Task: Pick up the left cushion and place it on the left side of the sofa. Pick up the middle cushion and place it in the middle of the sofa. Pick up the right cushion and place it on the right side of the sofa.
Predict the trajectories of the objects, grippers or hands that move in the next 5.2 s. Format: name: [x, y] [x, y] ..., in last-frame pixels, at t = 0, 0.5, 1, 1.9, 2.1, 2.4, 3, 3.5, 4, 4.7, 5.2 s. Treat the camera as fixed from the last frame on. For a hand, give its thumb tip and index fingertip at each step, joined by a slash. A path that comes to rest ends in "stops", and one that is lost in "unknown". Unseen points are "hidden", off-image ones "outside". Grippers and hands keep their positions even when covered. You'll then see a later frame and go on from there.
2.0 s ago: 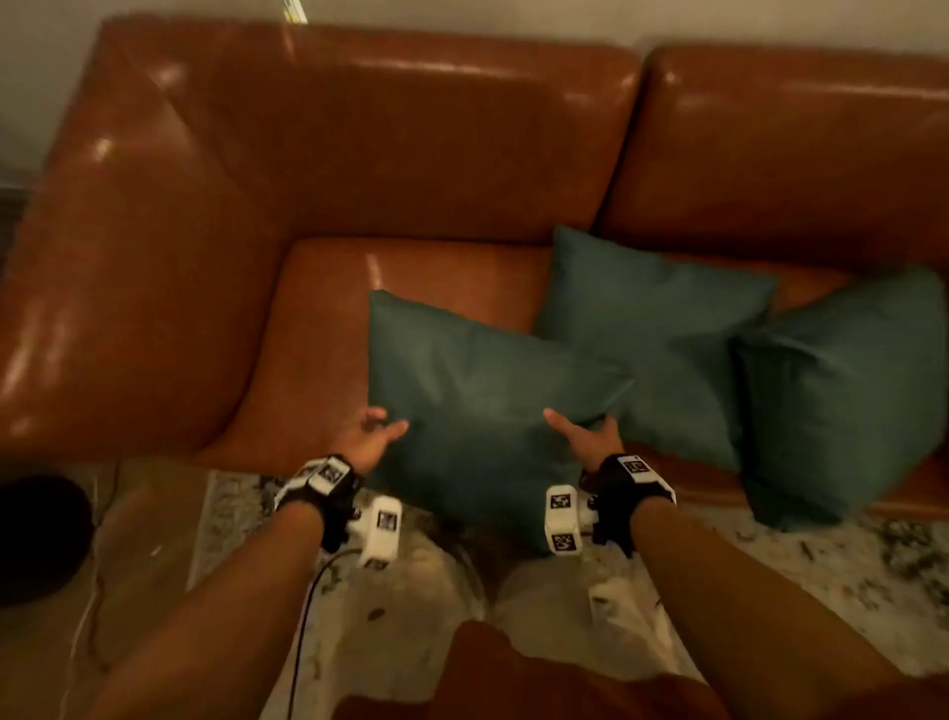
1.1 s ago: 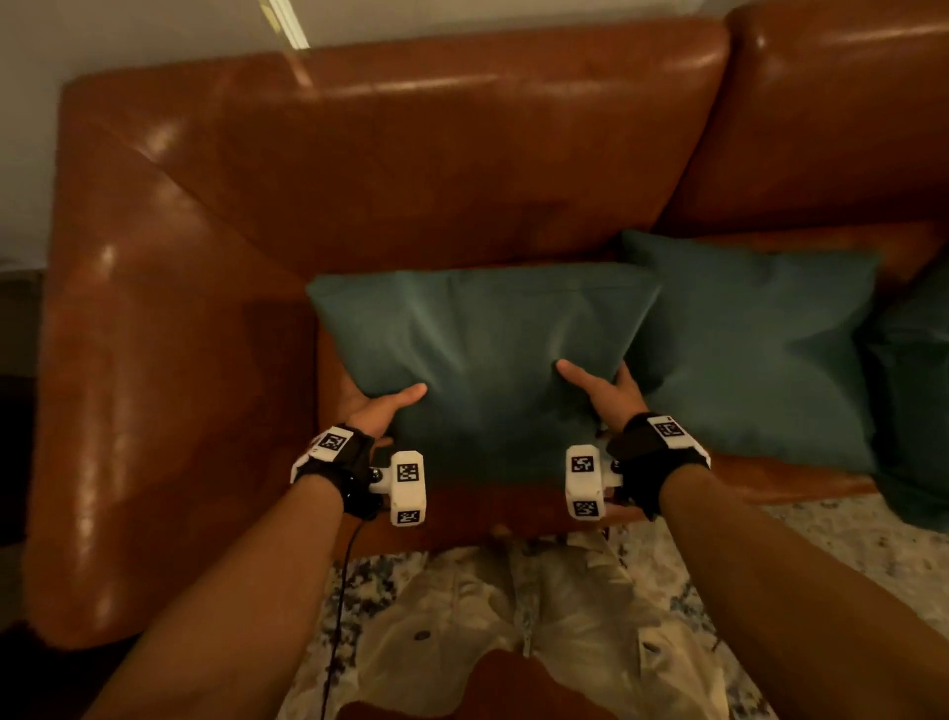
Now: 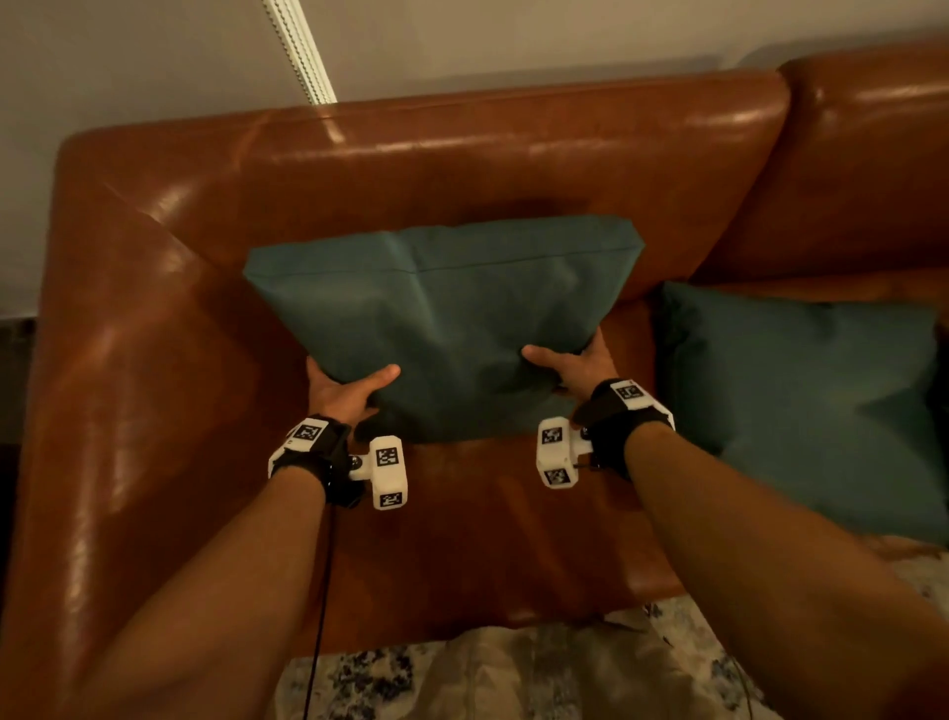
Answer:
teal square cushion: [808, 404] [808, 404] [808, 404] [814, 402] [807, 379] [797, 287] [789, 273] [776, 266] [757, 272] stops
left hand: [397, 369]/[339, 345] [428, 402]/[374, 386] [679, 424]/[665, 417] [785, 377]/[697, 371] [777, 372]/[681, 359] [767, 335]/[648, 313] [737, 338]/[659, 311] [767, 312]/[664, 308] [938, 385]/[857, 405] outside outside/[943, 244]
right hand: [521, 348]/[566, 316] [565, 370]/[606, 324] [800, 384]/[807, 367] [894, 353]/[914, 349] [899, 338]/[913, 318] [909, 282]/[939, 239] [927, 299]/[902, 265] [929, 295]/[889, 260] outside outside outside

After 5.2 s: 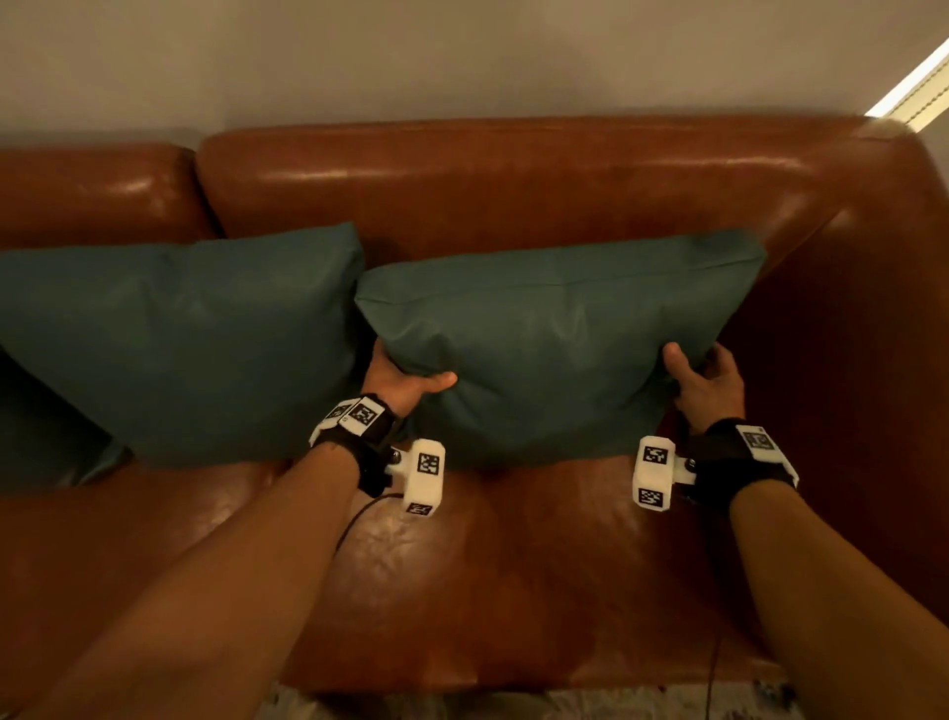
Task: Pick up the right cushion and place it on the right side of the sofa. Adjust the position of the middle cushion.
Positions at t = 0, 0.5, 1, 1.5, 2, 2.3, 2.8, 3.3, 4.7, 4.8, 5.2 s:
teal square cushion: [193, 349] [193, 349] [193, 349] [193, 349] [193, 349] [193, 349] [227, 346] [232, 346] [273, 343] stops
teal square cushion: [556, 349] [551, 348] [554, 344] [602, 347] [620, 348] stops
left hand: [459, 377]/[406, 333] [498, 409]/[439, 367] [525, 408]/[476, 375] [533, 416]/[476, 361] [480, 426]/[425, 370] [299, 452]/[292, 435] [126, 413]/[79, 386] [121, 417]/[129, 376] [47, 461]/[46, 436] [5, 473]/[13, 451] outside
right hand: [669, 344]/[696, 333] [641, 371]/[682, 346] [652, 377]/[679, 343] [688, 384]/[723, 357] [591, 459]/[616, 470] [402, 456]/[426, 442] [257, 376]/[371, 344] [249, 377]/[351, 350] [156, 464]/[232, 423] [85, 468]/[149, 438] outside/[21, 430]

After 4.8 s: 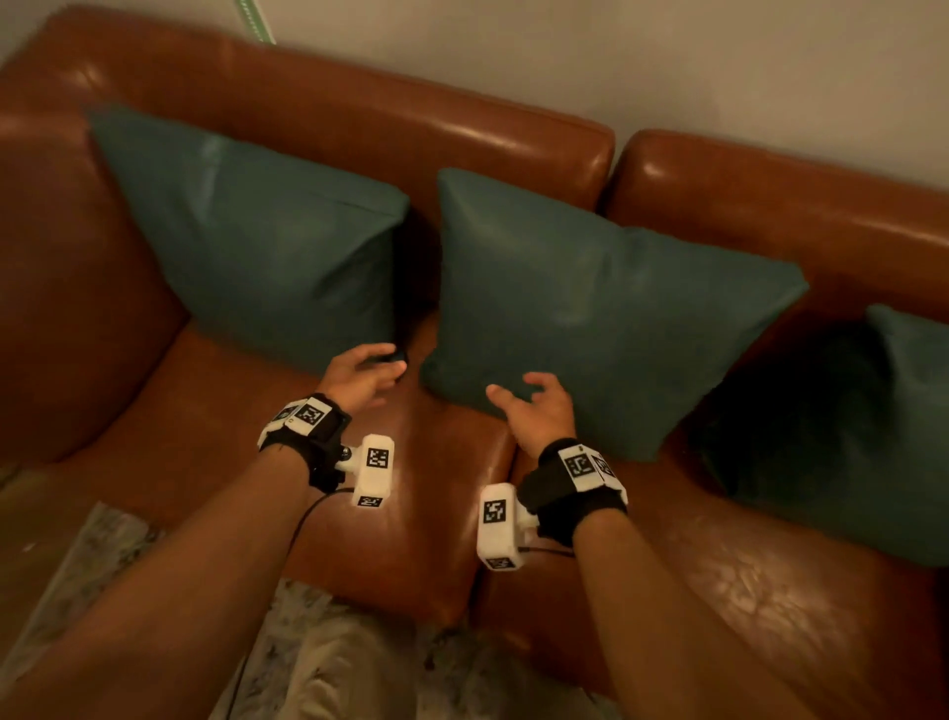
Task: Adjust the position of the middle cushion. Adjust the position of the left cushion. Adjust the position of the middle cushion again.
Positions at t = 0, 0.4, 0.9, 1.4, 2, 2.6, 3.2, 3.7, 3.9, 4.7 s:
teal square cushion: [267, 242] [267, 242] [294, 249] [301, 246] [277, 240] [269, 242] [254, 250] stops
teal square cushion: [593, 315] [593, 315] [593, 315] [593, 315] [593, 315] [593, 315] [593, 315] [583, 328] [575, 326] [572, 331]
left hand: [403, 366]/[397, 348] [212, 308]/[203, 296] [199, 245]/[177, 216] [200, 237]/[179, 222] [182, 239]/[162, 225] [189, 248]/[164, 232] [338, 348]/[299, 323] [499, 327]/[458, 280] [488, 326]/[459, 283] [499, 344]/[455, 289]
right hand: [485, 388]/[517, 377] [350, 336]/[390, 330] [304, 297]/[370, 277] [307, 277]/[368, 267] [300, 285]/[349, 263] [302, 289]/[361, 269] [433, 392]/[474, 370] [629, 386]/[686, 379] [628, 388]/[664, 377] [631, 411]/[692, 385]

